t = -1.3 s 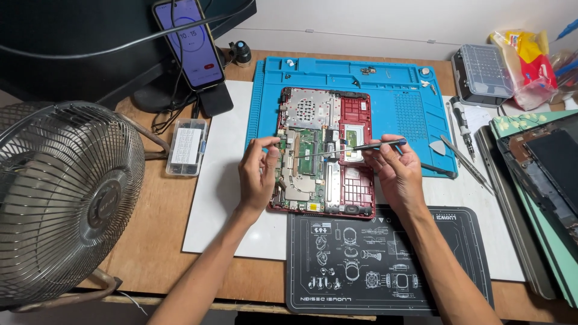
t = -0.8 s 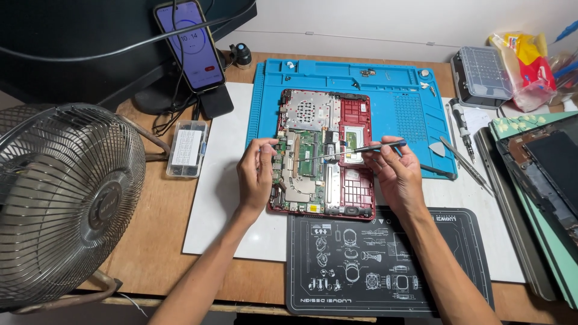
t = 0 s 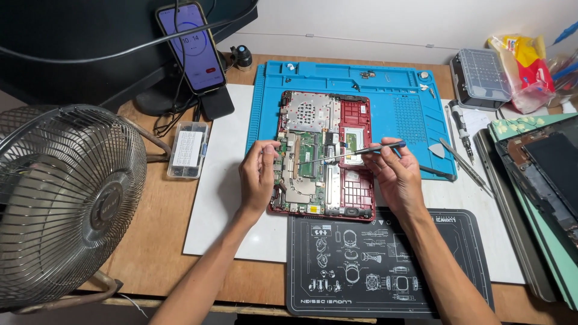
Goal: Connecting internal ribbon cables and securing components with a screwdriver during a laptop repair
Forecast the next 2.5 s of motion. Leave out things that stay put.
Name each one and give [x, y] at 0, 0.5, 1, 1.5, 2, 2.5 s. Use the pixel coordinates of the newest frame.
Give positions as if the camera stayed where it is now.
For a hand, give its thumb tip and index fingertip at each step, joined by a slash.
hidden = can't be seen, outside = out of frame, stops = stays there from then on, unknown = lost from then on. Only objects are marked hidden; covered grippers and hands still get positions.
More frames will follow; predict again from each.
black precision screwdriver: [361, 151] [365, 151] [324, 182] [287, 178] [283, 174] [276, 173]
left hand: [267, 148]/[279, 147] [274, 145]/[276, 148] [280, 181]/[288, 154] [284, 186]/[287, 152] [285, 187]/[289, 153] [279, 188]/[285, 155]
right hand: [386, 148]/[385, 140] [388, 147]/[394, 135] [332, 181]/[357, 172] [291, 180]/[300, 161] [283, 177]/[292, 161] [279, 180]/[285, 167]

